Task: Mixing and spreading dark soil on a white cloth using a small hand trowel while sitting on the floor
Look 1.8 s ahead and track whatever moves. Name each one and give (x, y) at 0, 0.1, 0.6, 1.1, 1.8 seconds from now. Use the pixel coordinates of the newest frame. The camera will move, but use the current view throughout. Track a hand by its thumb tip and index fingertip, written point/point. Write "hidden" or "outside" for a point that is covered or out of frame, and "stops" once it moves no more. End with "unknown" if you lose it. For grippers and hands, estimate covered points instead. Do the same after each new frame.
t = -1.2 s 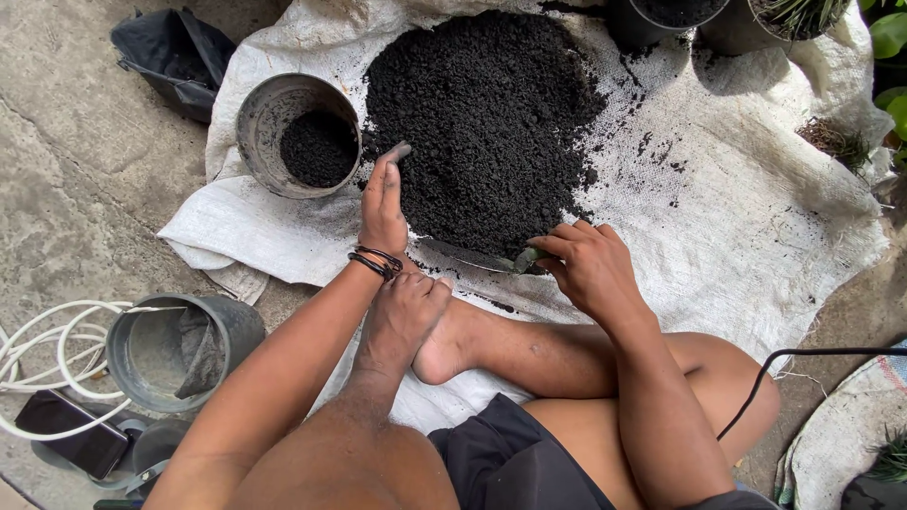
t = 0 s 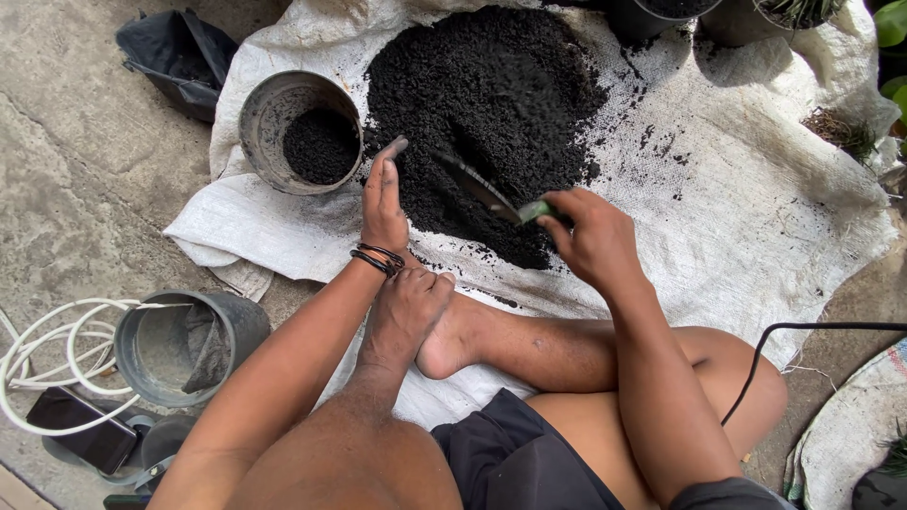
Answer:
small hand trowel with green handle: (503, 207) (483, 234) (480, 228) (471, 248) (469, 213)
right hand: (544, 222)/(544, 204) (526, 246)/(524, 228) (524, 238)/(524, 222) (515, 253)/(511, 241) (516, 225)/(515, 208)

